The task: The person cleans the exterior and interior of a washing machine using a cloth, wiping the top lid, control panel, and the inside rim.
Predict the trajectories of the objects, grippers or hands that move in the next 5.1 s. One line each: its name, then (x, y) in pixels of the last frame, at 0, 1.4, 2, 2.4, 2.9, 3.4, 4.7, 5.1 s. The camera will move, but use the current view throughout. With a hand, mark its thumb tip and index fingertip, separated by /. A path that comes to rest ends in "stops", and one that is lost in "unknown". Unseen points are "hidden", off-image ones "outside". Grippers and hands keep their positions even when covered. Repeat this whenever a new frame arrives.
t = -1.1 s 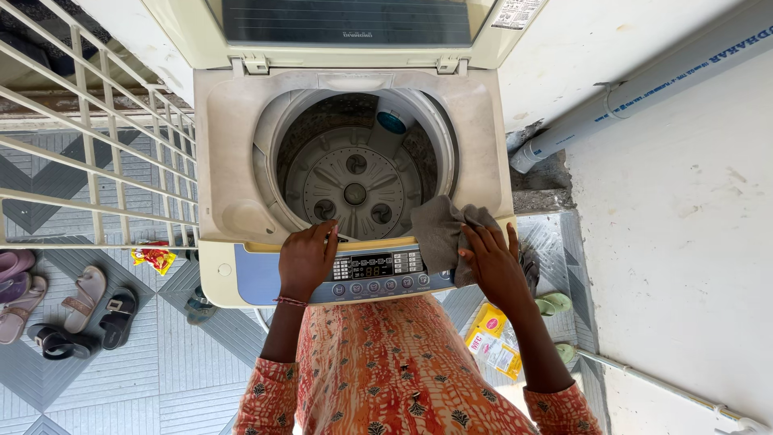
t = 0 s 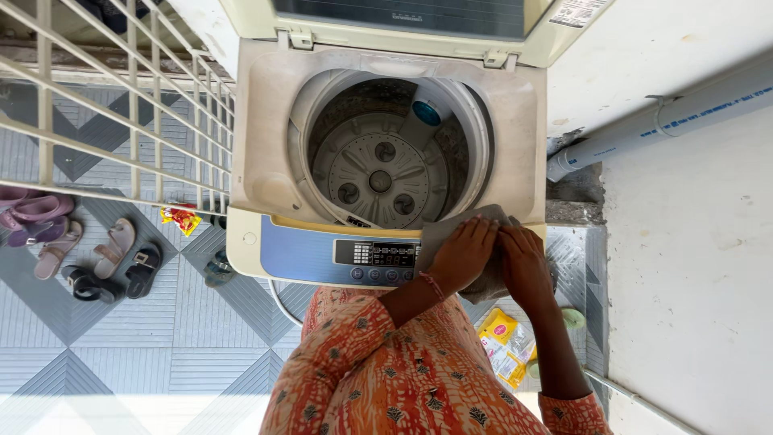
grey cleaning cloth: (469, 248) (279, 240) (286, 234) (269, 205) (268, 139) (271, 101) (270, 110) (268, 153)
left hand: (487, 246)/(493, 220) (264, 217)/(262, 189) (265, 203)/(253, 174) (259, 184)/(245, 147) (268, 119)/(229, 72) (263, 73)/(238, 28) (243, 78)/(253, 65) (249, 94)/(242, 77)
right hand: (503, 249)/(498, 230) (284, 227)/(288, 208) (268, 225)/(287, 202) (256, 221)/(273, 182) (244, 121)/(257, 93) (246, 78)/(264, 57) (241, 114)/(253, 75) (241, 176)/(249, 128)

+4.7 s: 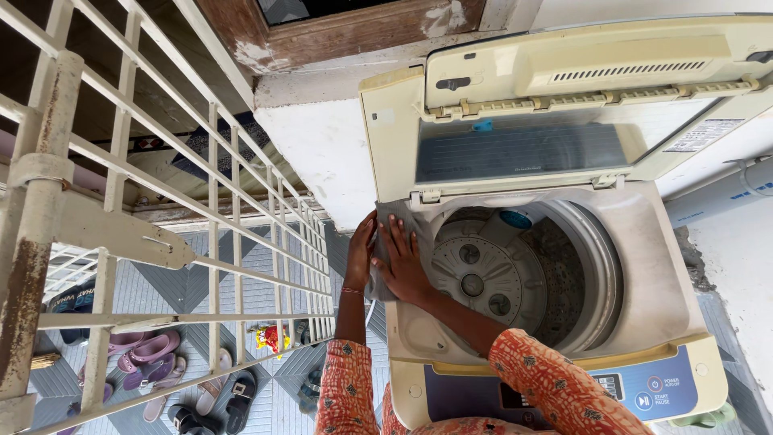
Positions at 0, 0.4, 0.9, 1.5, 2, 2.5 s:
grey cleaning cloth: (396, 248) (401, 288) (410, 212) (578, 206) (615, 235) (619, 232)
left hand: (371, 224)/(374, 210) (380, 237)/(368, 222) (405, 263)/(378, 238) (406, 267)/(381, 240) stops
right hand: (376, 256)/(384, 223) (382, 313)/(382, 267) (433, 220)/(419, 202) (585, 223)/(573, 196) (615, 223)/(646, 202) (634, 206)/(637, 190)

